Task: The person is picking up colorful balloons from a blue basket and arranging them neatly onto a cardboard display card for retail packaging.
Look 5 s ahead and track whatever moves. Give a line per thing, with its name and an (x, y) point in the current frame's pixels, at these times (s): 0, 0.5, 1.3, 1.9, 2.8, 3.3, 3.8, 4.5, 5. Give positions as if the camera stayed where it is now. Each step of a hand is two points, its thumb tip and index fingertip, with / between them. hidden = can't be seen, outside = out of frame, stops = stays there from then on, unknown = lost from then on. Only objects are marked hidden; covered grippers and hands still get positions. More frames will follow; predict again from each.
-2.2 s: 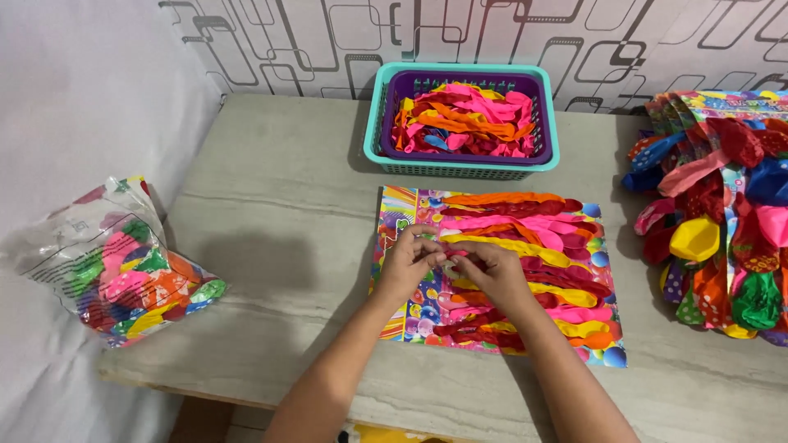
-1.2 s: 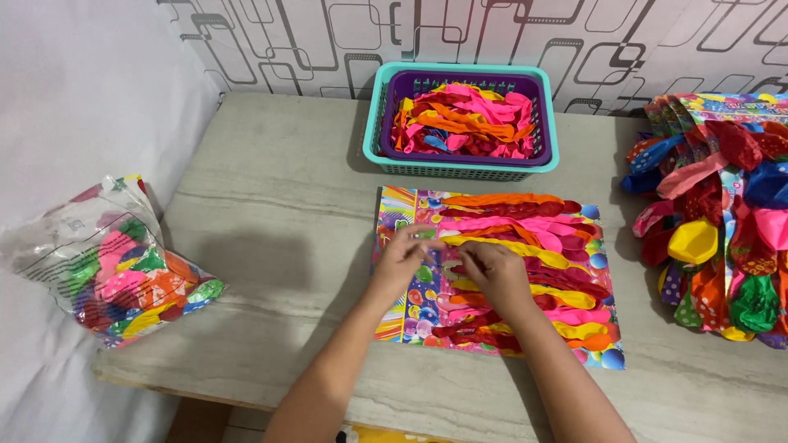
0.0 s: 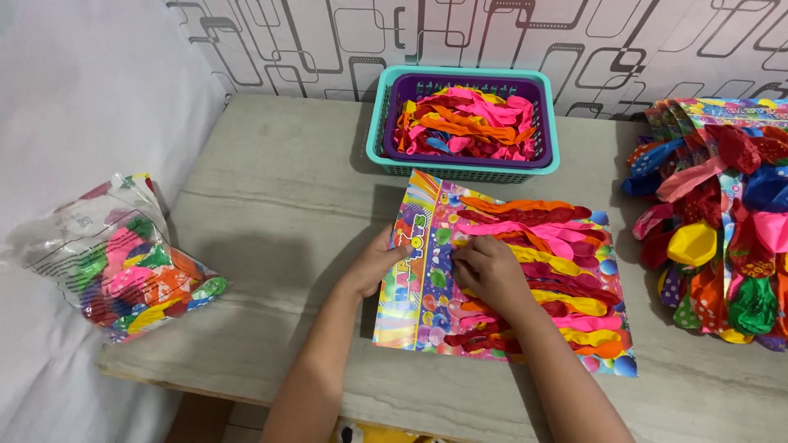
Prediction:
long dark red balloon: (458, 252) (457, 253) (456, 258) (482, 259) (509, 268) (515, 267) (503, 266) (503, 266) hidden
long pink balloon: hidden hidden hidden hidden hidden hidden hidden (502, 243) (461, 256)
left hand: (413, 248)/(412, 228) (414, 247)/(413, 231) (409, 246)/(409, 229) (407, 247)/(407, 230) (402, 249)/(404, 231) (404, 248)/(403, 232) (387, 233)/(373, 202) (428, 247)/(438, 233) (455, 266)/(458, 244)
right hand: (454, 263)/(454, 259) (451, 264)/(452, 262) (457, 266)/(456, 258) (491, 260)/(481, 247) (539, 270)/(533, 261) (567, 259)/(566, 251) (510, 183)/(521, 161) (504, 232)/(505, 221) (467, 255)/(466, 242)

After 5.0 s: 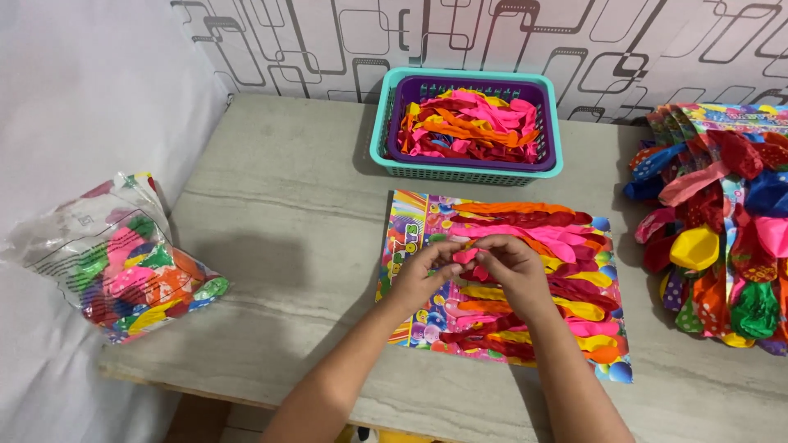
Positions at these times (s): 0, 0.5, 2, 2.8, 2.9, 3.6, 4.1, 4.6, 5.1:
long pink balloon: (468, 258) (459, 266) (465, 266) (473, 272) (470, 272) (498, 272) (528, 290) (531, 274) (500, 264)
left hand: (462, 269)/(464, 247) (455, 268)/(457, 258) (414, 242)/(383, 212) (426, 264)/(425, 251) (426, 263)/(426, 249) (418, 263)/(417, 248) (418, 265)/(420, 247) (418, 266)/(416, 251) (406, 252)/(398, 226)
right hand: (473, 258)/(472, 245) (462, 272)/(459, 262) (459, 278)/(456, 273) (461, 279)/(460, 272) (461, 281)/(458, 275) (510, 272)/(496, 249) (554, 280)/(551, 271) (579, 261)/(576, 252) (563, 255)/(565, 250)

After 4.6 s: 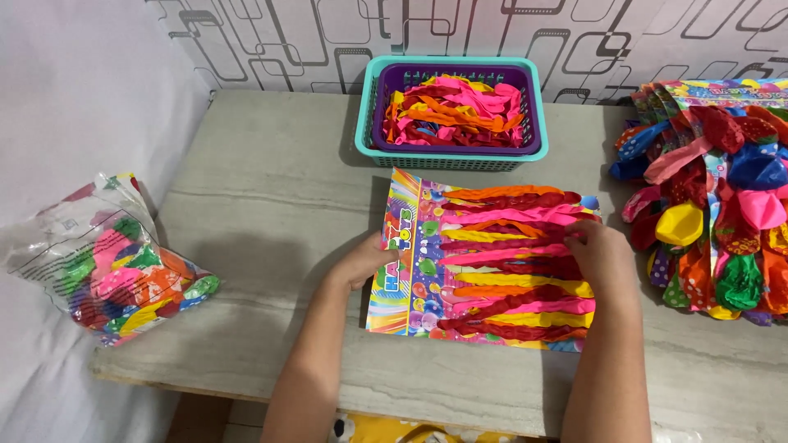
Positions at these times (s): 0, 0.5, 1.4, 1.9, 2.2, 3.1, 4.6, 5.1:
colorful balloon display card: (491, 262) (491, 262) (481, 253) (472, 236) stops
long pink balloon: (511, 253) (486, 225) stops
long dark red balloon: hidden hidden hidden hidden (459, 123) (469, 241) (441, 251) (443, 252)
left hand: (408, 255)/(407, 240) (395, 241)/(387, 215) (374, 226)/(359, 191) (371, 218)/(357, 185) (376, 221)/(367, 191) (471, 289)/(476, 271) (438, 246)/(441, 239) (441, 247)/(442, 241)
right hand: (568, 243)/(564, 234) (552, 238)/(554, 233) (449, 139)/(459, 136) (460, 131)/(463, 128) (460, 127)/(458, 121) (479, 230)/(486, 209) (447, 248)/(442, 243) (448, 252)/(446, 245)

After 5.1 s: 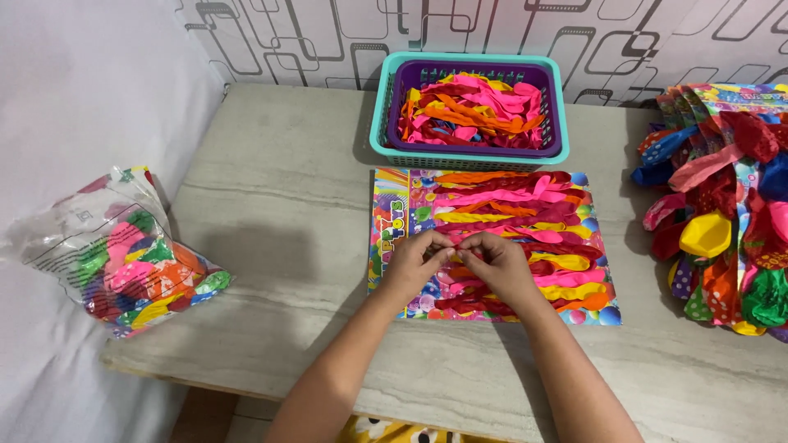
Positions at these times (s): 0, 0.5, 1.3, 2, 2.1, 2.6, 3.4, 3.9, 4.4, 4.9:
long dark red balloon: (456, 257) (455, 259) (517, 258) (456, 258) (456, 259) (454, 261) (479, 258) (503, 254) (519, 254) (505, 254)
left hand: (454, 252)/(455, 246) (451, 249)/(452, 249) (394, 231)/(371, 206) (401, 250)/(405, 227) (401, 251)/(406, 225) (403, 251)/(408, 224) (396, 251)/(402, 225) (393, 250)/(397, 233) (394, 250)/(385, 220) (402, 230)/(411, 209)
right hand: (461, 257)/(458, 250) (463, 253)/(459, 251) (548, 212)/(550, 214) (454, 262)/(454, 259) (452, 264)/(453, 261) (452, 268)/(451, 265) (479, 266)/(479, 259) (511, 248)/(516, 246) (571, 230)/(580, 232) (518, 226)/(527, 206)

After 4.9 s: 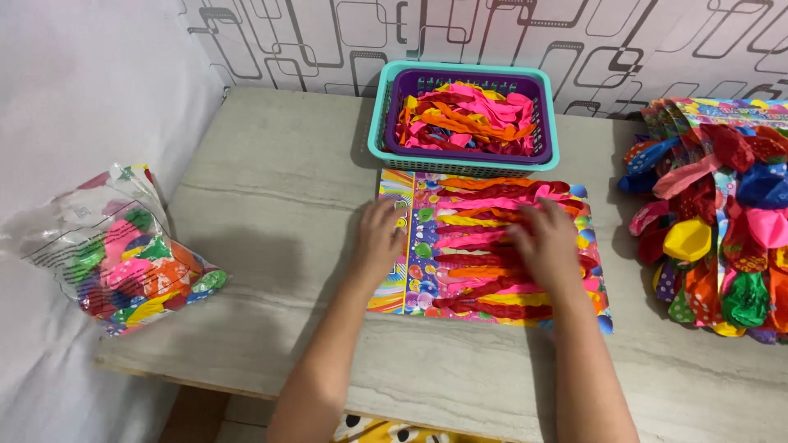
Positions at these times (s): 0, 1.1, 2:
left hand: (399, 230)/(408, 210) (389, 213)/(395, 195) (443, 250)/(463, 249)
right hand: (512, 228)/(520, 208) (483, 121)/(489, 119) (469, 248)/(458, 239)

